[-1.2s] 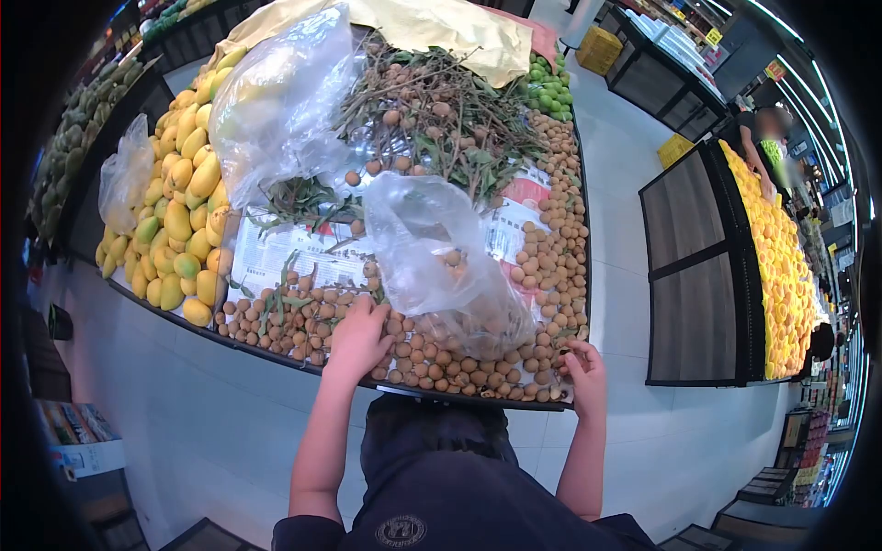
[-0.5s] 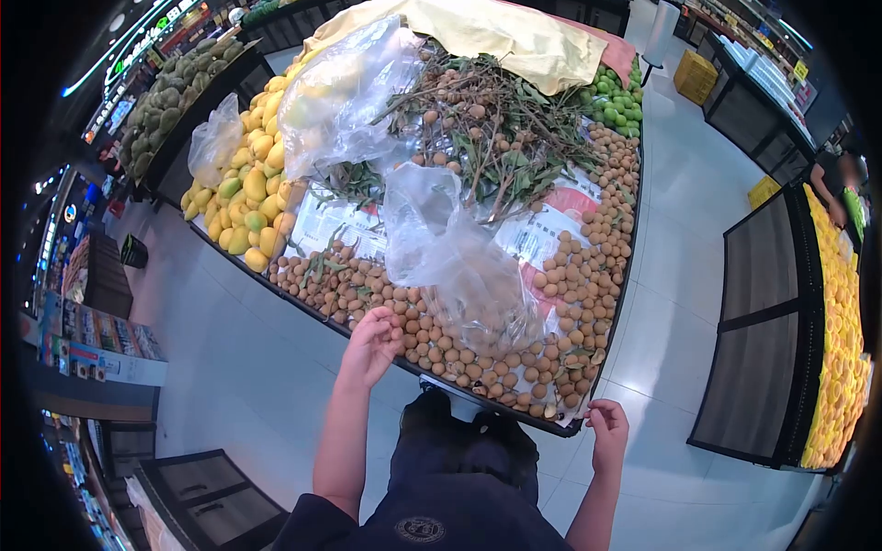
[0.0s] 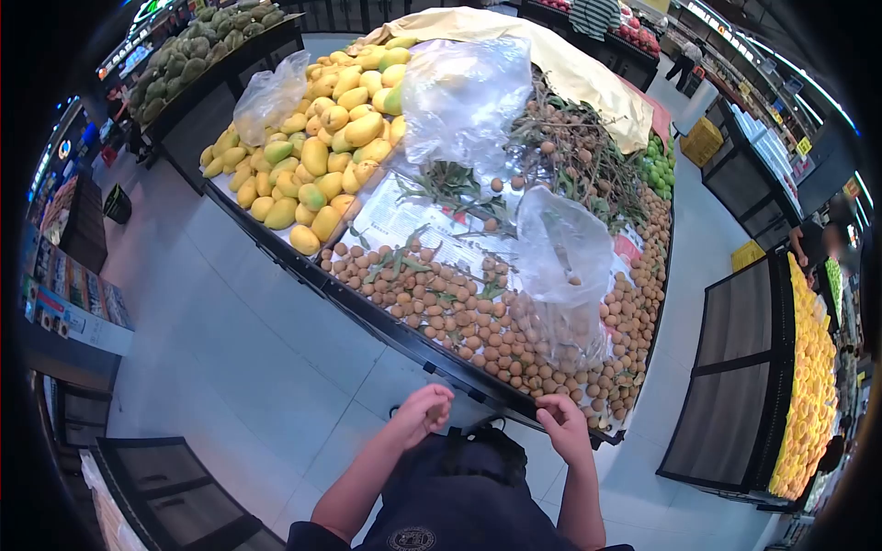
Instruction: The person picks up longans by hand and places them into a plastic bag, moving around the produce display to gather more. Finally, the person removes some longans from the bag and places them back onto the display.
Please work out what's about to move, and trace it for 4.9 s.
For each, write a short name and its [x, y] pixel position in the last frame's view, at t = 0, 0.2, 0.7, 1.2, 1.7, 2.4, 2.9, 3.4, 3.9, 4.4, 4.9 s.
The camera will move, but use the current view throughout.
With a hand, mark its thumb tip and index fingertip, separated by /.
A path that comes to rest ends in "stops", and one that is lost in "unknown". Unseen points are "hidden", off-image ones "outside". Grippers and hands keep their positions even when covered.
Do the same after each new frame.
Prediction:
clear plastic bag of longans: [562, 278] [562, 278] [562, 278] [562, 278] [562, 278] [562, 278] [562, 278] [562, 278] [562, 278] [562, 278] [550, 264]
handful of brown longans: hidden [368, 424] [272, 429] [392, 340] [376, 323] [302, 265] [306, 265] [288, 253] [300, 245] [318, 260] [357, 270]
left hand: [441, 396]/[446, 394] [373, 413]/[378, 411] [263, 419]/[265, 417] [376, 315]/[397, 329] [388, 305]/[386, 316] [316, 251]/[316, 258] [325, 258]/[322, 265] [304, 243]/[303, 249] [313, 231]/[321, 239] [334, 254]/[337, 258] [374, 261]/[382, 266]
right hand: [541, 412]/[542, 402] [487, 366]/[489, 351] [476, 315]/[477, 298] [402, 334]/[403, 304] [473, 295]/[481, 288] [439, 265]/[454, 256] [447, 269]/[465, 261] [405, 238]/[416, 233] [381, 230]/[394, 221] [459, 263]/[482, 248] [554, 298]/[600, 292]

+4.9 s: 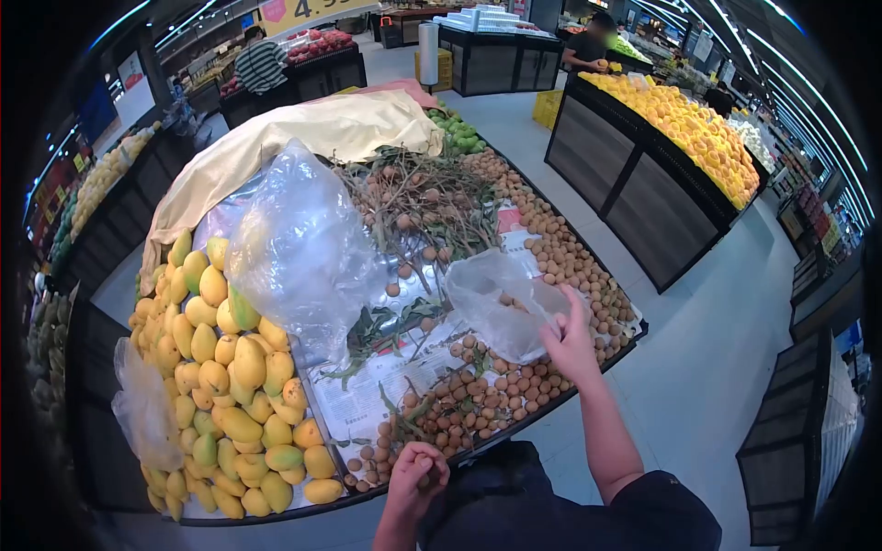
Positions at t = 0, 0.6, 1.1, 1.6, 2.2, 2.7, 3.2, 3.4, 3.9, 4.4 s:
clear plastic bag of longans: [506, 304] [566, 315] [545, 331] [536, 330] [537, 337] [537, 337] [537, 337] [534, 330] [544, 321] [546, 316]
left hand: [426, 459]/[433, 453] [562, 317]/[554, 312] [469, 428]/[462, 416] [497, 433]/[491, 427] [378, 450]/[369, 438] [378, 453]/[369, 441] [377, 469]/[371, 456] [409, 464]/[407, 453] [513, 388]/[507, 376] [517, 377]/[510, 366]
right hand: [549, 327]/[568, 288] [611, 342]/[607, 302] [614, 351]/[606, 315] [607, 351]/[600, 302] [583, 399]/[588, 373] [525, 441]/[524, 426] [525, 400]/[532, 369] [538, 396]/[549, 357] [578, 379]/[574, 344] [593, 355]/[583, 335]

